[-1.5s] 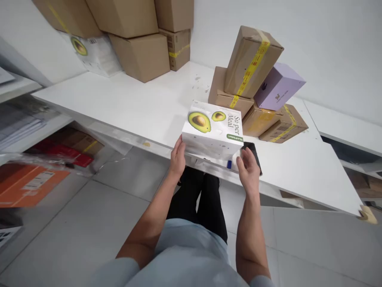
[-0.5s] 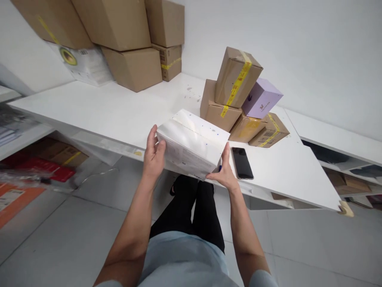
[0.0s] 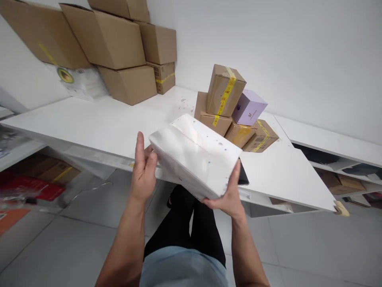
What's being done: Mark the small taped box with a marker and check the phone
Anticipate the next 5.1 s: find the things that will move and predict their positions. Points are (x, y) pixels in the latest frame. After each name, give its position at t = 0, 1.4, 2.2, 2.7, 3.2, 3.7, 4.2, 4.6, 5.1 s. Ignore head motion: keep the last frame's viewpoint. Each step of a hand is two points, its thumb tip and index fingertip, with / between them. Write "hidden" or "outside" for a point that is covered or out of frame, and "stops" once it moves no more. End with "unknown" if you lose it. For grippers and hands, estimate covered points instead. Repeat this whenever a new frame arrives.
white avocado-print box: (196, 155) (283, 115) (271, 117) stops
small cardboard box with yellow tape: (225, 91) (225, 91) (216, 88) (192, 146) (196, 151) (196, 150) (188, 145) (191, 152) (189, 155)
left hand: (154, 155)/(138, 133) (187, 168)/(186, 161) (176, 178)/(182, 173) (175, 173)/(177, 165) unknown
right hand: (202, 200)/(240, 159) (282, 119)/(315, 114) (214, 87)/(235, 74) (189, 175)/(214, 155) (194, 179)/(208, 161) (205, 178)/(214, 162) (194, 175)/(197, 156) (204, 171)/(212, 156) (207, 164)/(211, 156)

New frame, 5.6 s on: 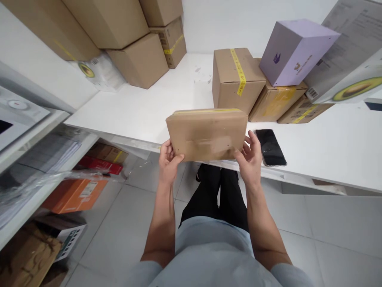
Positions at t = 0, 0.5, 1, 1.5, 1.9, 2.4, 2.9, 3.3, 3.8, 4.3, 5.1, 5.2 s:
small cardboard box with yellow tape: (207, 135) (210, 137) (210, 138) (210, 138) (210, 142) (211, 141) (212, 135) (212, 130) (211, 130) (213, 129) (217, 131) (216, 130)
white marker with blue cap: (244, 139) (244, 139) hidden hidden hidden hidden hidden hidden hidden hidden (307, 114) (277, 108)
left hand: (184, 155)/(175, 141) (171, 138)/(171, 131) (183, 140)/(181, 137) (184, 143)/(178, 140) (185, 143)/(177, 141) (186, 141)/(175, 127) (195, 137)/(195, 130) (219, 150)/(208, 129) (215, 146)/(211, 128) (219, 145)/(211, 128) (221, 147)/(217, 132) (221, 146)/(216, 131)
right hand: (234, 149)/(248, 131) (255, 141)/(253, 130) (237, 142)/(248, 125) (242, 143)/(242, 136) (239, 147)/(249, 126) (239, 144)/(234, 131) (237, 133)/(233, 127) (223, 138)/(226, 129) (220, 138)/(224, 128) (246, 148)/(244, 142) (290, 110)/(291, 111) (281, 97)/(271, 108)

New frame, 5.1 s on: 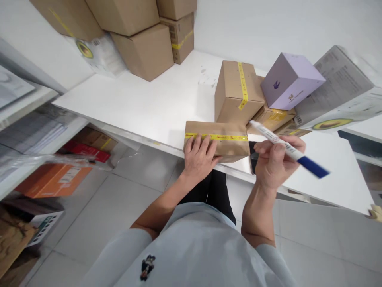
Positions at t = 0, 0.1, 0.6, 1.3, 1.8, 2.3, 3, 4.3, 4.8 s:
white marker with blue cap: (289, 149) (270, 137) (243, 131) (240, 132) (240, 131) (250, 132) (240, 161) hidden hidden
black smartphone: (254, 157) (254, 157) (254, 157) (254, 157) (254, 157) (254, 157) (254, 157) (261, 157) (229, 158)
left hand: (218, 155)/(216, 141) (218, 154)/(215, 140) (219, 155)/(215, 141) (220, 155)/(215, 142) (220, 154)/(215, 141) (219, 154)/(215, 140) (219, 152)/(215, 138) (240, 176)/(243, 160) (221, 165)/(229, 154)
right hand: (278, 144)/(279, 142) (274, 131)/(265, 134) (233, 127)/(233, 130) (228, 129)/(227, 132) (228, 128)/(226, 132) (240, 126)/(239, 127) (243, 158)/(237, 152) (256, 172)/(276, 156) (231, 176)/(243, 157)

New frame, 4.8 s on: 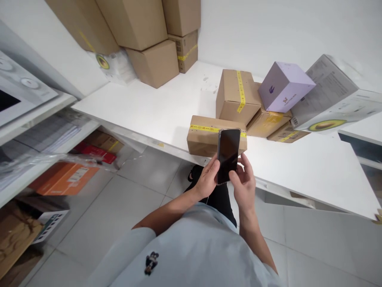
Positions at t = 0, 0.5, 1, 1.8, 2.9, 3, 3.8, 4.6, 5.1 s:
small cardboard box with yellow tape: (216, 136) (216, 136) (216, 136) (216, 136) (216, 136) (216, 136) (216, 136) (214, 140) (226, 142)
black smartphone: (227, 155) (226, 158) (223, 154) (222, 152) (220, 150) (220, 150) (267, 159) (258, 148) (258, 148)
right hand: (228, 171)/(240, 154) (236, 163)/(239, 158) (232, 160)/(236, 156) (229, 160)/(235, 154) (226, 160)/(233, 151) (227, 160)/(234, 151) (250, 167)/(275, 159) (232, 161)/(248, 133) (233, 170)/(261, 146)

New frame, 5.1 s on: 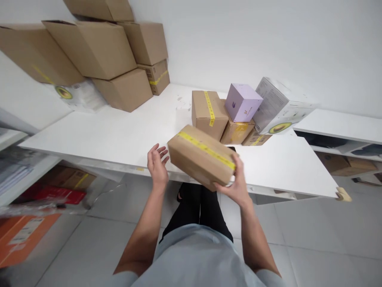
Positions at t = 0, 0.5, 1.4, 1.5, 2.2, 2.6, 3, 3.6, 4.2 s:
small cardboard box with yellow tape: (202, 157) (233, 148) (268, 139) (265, 138) (259, 137) stops
white marker with blue cap: (211, 160) (211, 160) (211, 160) (211, 160) (211, 160) (211, 160) (210, 159) (217, 156) hidden
larger cardboard box with yellow tape: (208, 113) (208, 113) (208, 113) (208, 113) (177, 112) (165, 120) (159, 136) (164, 139) (165, 141)
left hand: (153, 149)/(157, 144) (170, 151)/(170, 149) (175, 144)/(165, 135) (180, 137)/(169, 123) (193, 120)/(181, 110) (167, 136)/(159, 121) (123, 141)/(126, 134) (129, 147)/(125, 139) (134, 165)/(112, 149)

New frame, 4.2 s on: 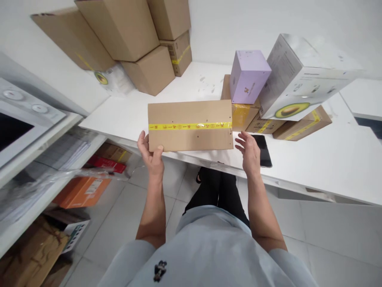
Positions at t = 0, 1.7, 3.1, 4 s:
larger cardboard box with yellow tape: (190, 126) (196, 148) (204, 143) (208, 139)
right hand: (249, 137)/(240, 132) (245, 156)/(234, 154) (251, 155)/(249, 149) (220, 162)/(223, 148)

